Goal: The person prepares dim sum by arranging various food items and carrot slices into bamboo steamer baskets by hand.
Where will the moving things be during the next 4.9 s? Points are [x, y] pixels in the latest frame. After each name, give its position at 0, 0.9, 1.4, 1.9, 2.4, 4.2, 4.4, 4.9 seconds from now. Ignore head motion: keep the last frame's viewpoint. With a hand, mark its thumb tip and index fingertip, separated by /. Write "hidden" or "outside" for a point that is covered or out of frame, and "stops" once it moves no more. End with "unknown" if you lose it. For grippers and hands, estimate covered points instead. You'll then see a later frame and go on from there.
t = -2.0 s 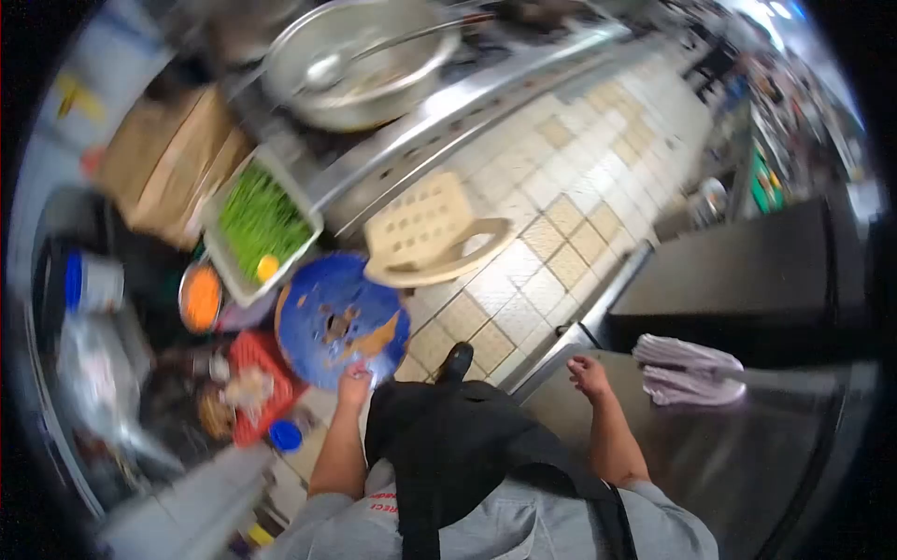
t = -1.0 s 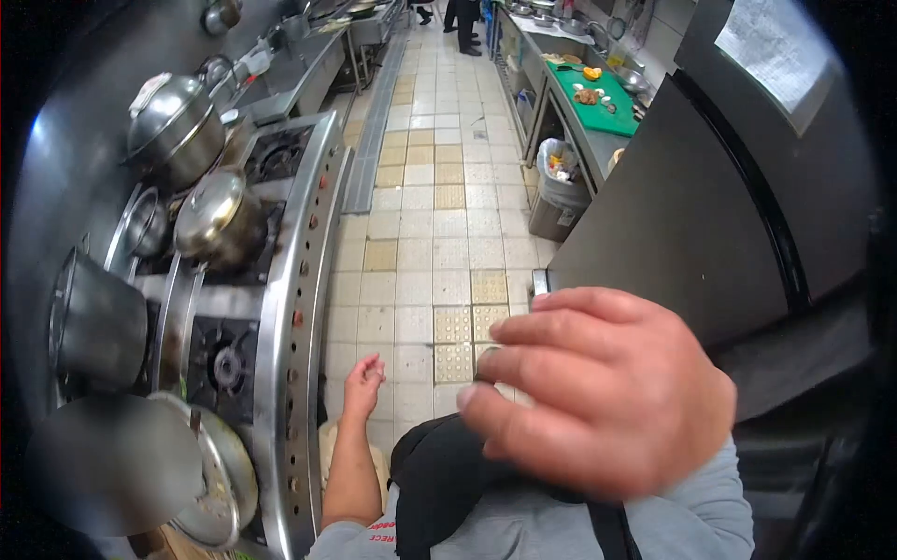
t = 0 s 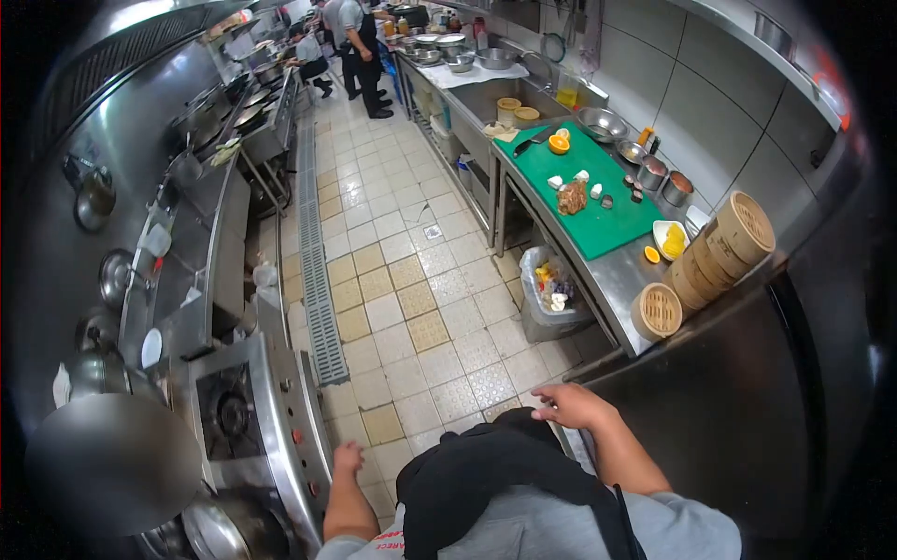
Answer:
large bamboo steamer basket: [746, 228] [746, 228] [746, 228] [750, 221] [614, 224] [607, 222] stops
small white dish: hidden hidden hidden hidden hidden hidden [623, 203] [608, 217]
left hand: [362, 451]/[358, 442] [382, 303]/[384, 305] [441, 186]/[441, 185] [484, 164]/[483, 165] [521, 143]/[528, 139] [490, 134]/[494, 130] [499, 139]/[505, 135] [517, 152]/[516, 146]
right hand: [537, 416]/[537, 392] [566, 250]/[576, 247] [702, 212]/[727, 206] [733, 222]/[754, 222] [593, 231]/[606, 227] [716, 65]/[733, 61] [622, 180]/[626, 181] [587, 196]/[593, 191]

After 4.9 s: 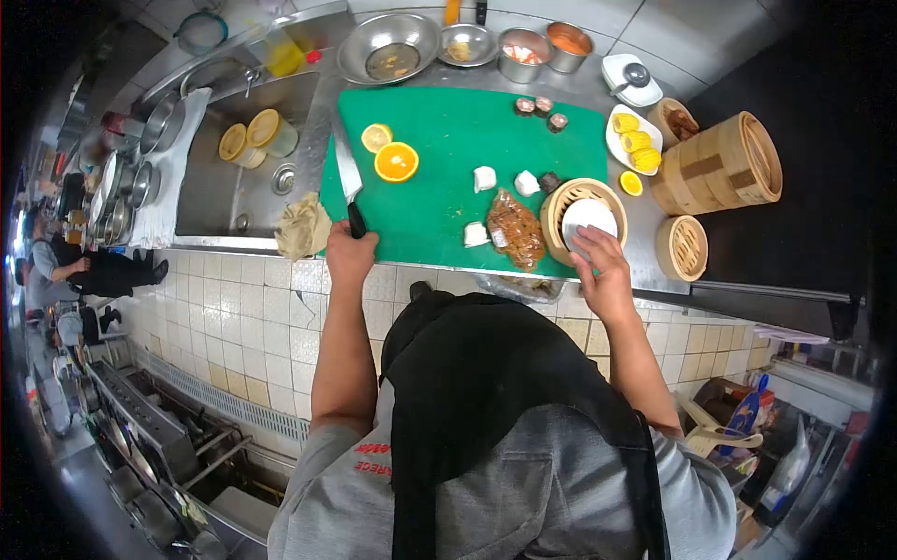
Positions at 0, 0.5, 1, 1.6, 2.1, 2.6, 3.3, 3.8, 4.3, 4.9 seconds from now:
black-handled chef's knife: [348, 175] [393, 153] [656, 204] [832, 408] [821, 445] [810, 474] hidden hidden hidden hidden
dark refrigerator door: hidden hidden hidden [775, 323] [776, 338] [785, 431] [783, 399] [782, 403] [781, 399] [774, 391]
clear plastic tub of bagged meat: hidden hidden hidden hidden hidden [786, 378] [748, 273] [752, 289] [749, 290] [740, 271]
left hand: [364, 235]/[347, 224] [431, 246]/[415, 229] [517, 260]/[539, 240] [517, 259]/[541, 237] [549, 320]/[586, 292] [649, 380]/[662, 360] [715, 251]/[702, 250] [704, 275]/[700, 275] [702, 286]/[697, 286] [714, 264]/[704, 260]
right hand: [575, 258]/[575, 239] [454, 246]/[449, 218] [610, 273]/[619, 266] [815, 365]/[814, 374] [840, 339]/[842, 340] [802, 463]/[803, 467] [792, 494]/[787, 496] [796, 472]/[798, 473] [798, 468]/[798, 468] [793, 484]/[788, 484]

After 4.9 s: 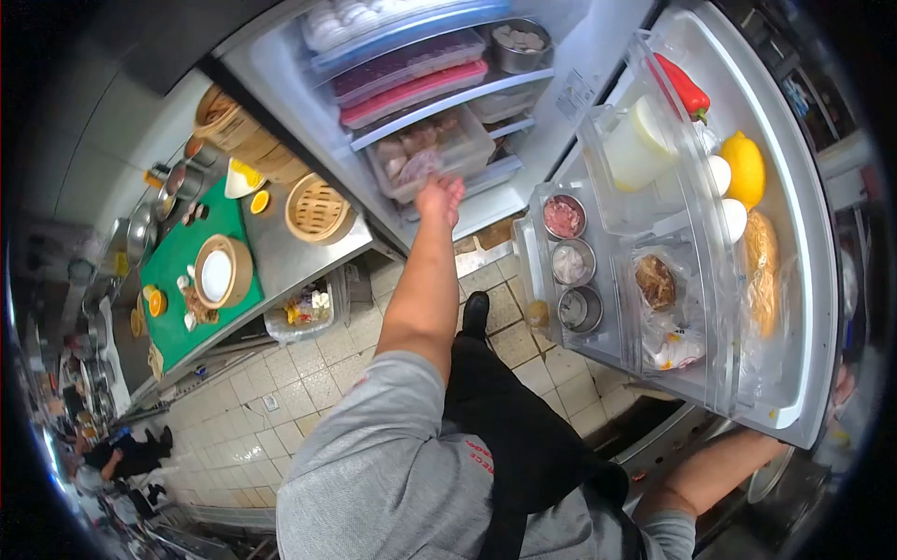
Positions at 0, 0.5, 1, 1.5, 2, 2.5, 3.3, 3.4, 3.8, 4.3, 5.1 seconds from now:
black-handled chef's knife: hidden hidden [449, 548] [194, 340] [166, 297] [158, 306] [154, 293] [155, 293] [159, 301] [162, 295] [166, 327]
portion of marinated chicken feet: [198, 305] [198, 305] [198, 305] [198, 305] [198, 305] [192, 304] [199, 298] [198, 298] [193, 307] [187, 316] [177, 323]
clear plastic bag: [198, 305] [198, 305] [198, 305] [198, 305] [198, 305] [192, 304] [199, 298] [198, 298] [193, 307] [187, 316] [177, 323]
dark refrigerator door: [687, 245] [651, 342] [328, 422] [251, 396] hidden hidden hidden hidden hidden hidden hidden
left hand: [434, 171]/[434, 174] [395, 355]/[395, 346] [266, 433]/[268, 422] [230, 417]/[223, 408] [204, 354]/[187, 335] [201, 318]/[199, 302] [202, 309]/[199, 301] [201, 308]/[198, 301] [169, 308]/[166, 306] [172, 335]/[169, 331] [167, 340]/[165, 336]
right hand: [832, 370]/[820, 376] [798, 482]/[805, 466] [441, 539]/[381, 504] [238, 391]/[242, 389] [198, 340]/[207, 338] [194, 361]/[205, 360] [192, 345]/[202, 351] [193, 345]/[204, 353] [193, 348]/[203, 355] [195, 348]/[203, 346] [197, 378]/[203, 377]

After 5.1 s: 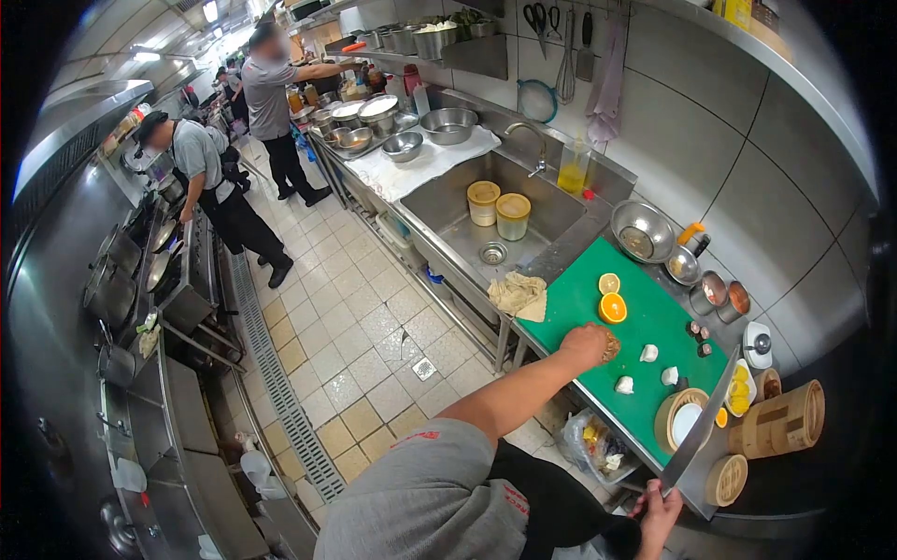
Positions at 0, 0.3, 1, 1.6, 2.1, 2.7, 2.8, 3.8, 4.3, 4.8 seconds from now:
black-handled chef's knife: [697, 434] [697, 426] [698, 418] [693, 423] [692, 416] [690, 411] [686, 408] [675, 411] [668, 408] [607, 390]
portion of marinated chicken feet: [603, 346] [603, 361] [611, 366] [616, 362] [626, 360] [615, 356] [614, 356] [617, 357] [628, 360] [619, 360]
clear plastic bag: [603, 346] [603, 361] [611, 366] [616, 362] [626, 360] [615, 356] [614, 356] [617, 357] [628, 360] [619, 360]
left hand: [597, 349]/[595, 340] [605, 351]/[607, 344] [602, 360]/[600, 356] [601, 361]/[601, 361] [621, 356]/[622, 357] [599, 356]/[599, 357] [598, 356]/[598, 356] [597, 351]/[595, 349] [606, 364]/[605, 358] [581, 362]/[581, 358]
right hand: [655, 482]/[653, 485] [666, 474]/[664, 477] [672, 467]/[670, 471] [666, 469]/[663, 473] [665, 465]/[664, 467] [665, 459]/[663, 463] [663, 459]/[660, 462] [665, 459]/[663, 454] [663, 449]/[658, 446] [616, 435]/[623, 407]

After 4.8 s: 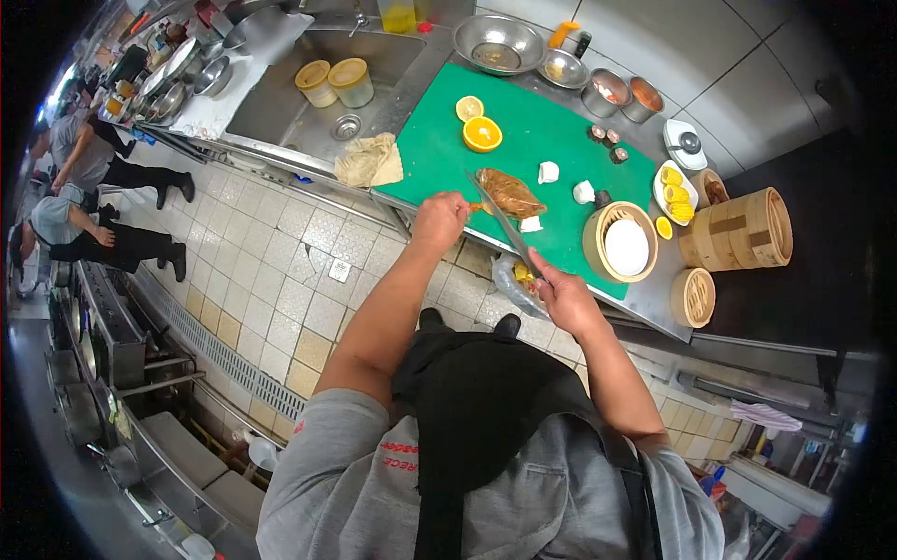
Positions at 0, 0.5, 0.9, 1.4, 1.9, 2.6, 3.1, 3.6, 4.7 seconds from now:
black-handled chef's knife: [510, 231] [505, 226] [520, 248] [532, 262] [672, 291] [658, 257] stops
portion of marinated chicken feet: [510, 193] [508, 193] [506, 194] [507, 194] [510, 196] [518, 191] [580, 197] [637, 251] [638, 249]
clear plastic bag: [510, 193] [508, 193] [506, 194] [507, 194] [511, 196] [520, 190] [583, 195] [641, 250] [681, 255]
left hand: [465, 209]/[464, 205] [478, 211]/[475, 208] [472, 208]/[468, 203] [420, 269]/[419, 270] [502, 212]/[481, 197] [513, 202]/[499, 155] [578, 195]/[568, 167] [617, 230]/[621, 223] [635, 253]/[656, 212]
right hand: [539, 285]/[533, 249] [537, 288]/[525, 250] [551, 307]/[545, 274] [573, 322]/[565, 287] [675, 346]/[681, 323] [580, 255]/[591, 219] [585, 225]/[599, 190] [656, 279]/[660, 268] [699, 275]/[699, 266]

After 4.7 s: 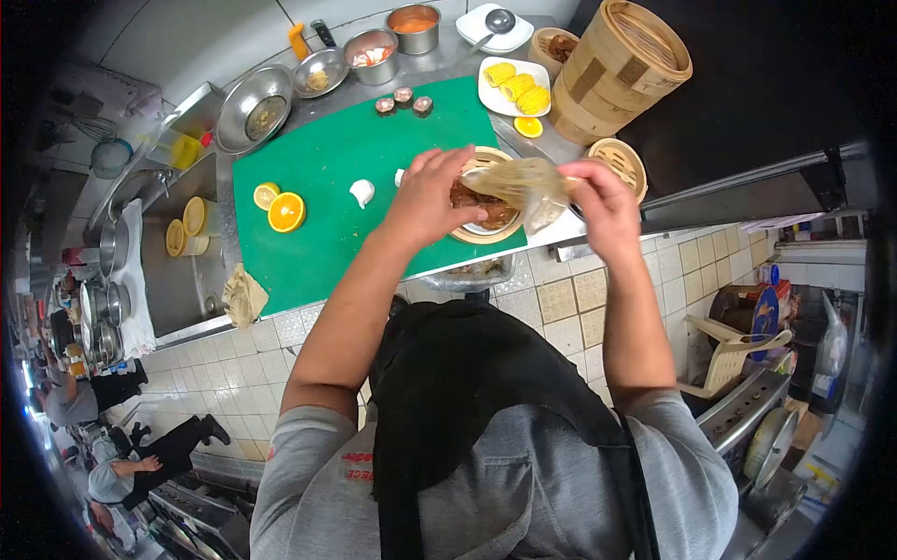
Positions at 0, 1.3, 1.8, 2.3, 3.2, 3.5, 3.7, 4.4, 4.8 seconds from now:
large bamboo steamer basket with loose rim: [643, 46] [638, 45] [464, 98] [642, 43] stops
small bamboo steamer basket: [619, 167] [619, 167] [619, 167] [619, 167] [369, 226] [306, 282] [288, 297] [287, 288] [292, 268]
handful of brown food pieces: [561, 48] [561, 48] [561, 48] [561, 48] [561, 48] [561, 48] [555, 34] outside [680, 53]
left hand: [480, 214]/[473, 152] [269, 270]/[244, 246] [346, 253]/[306, 205] [340, 256]/[303, 216] [320, 269]/[310, 221] [297, 312]/[272, 279] [279, 325]/[258, 302] [275, 311]/[259, 291] [263, 280]/[249, 273]
right hand: [570, 185]/[561, 176] [636, 71]/[669, 45] [486, 163]/[502, 138] [639, 76]/[662, 56] [422, 264]/[393, 250] [480, 67]/[483, 53] [536, 36]/[541, 31] outside [652, 5]/outside

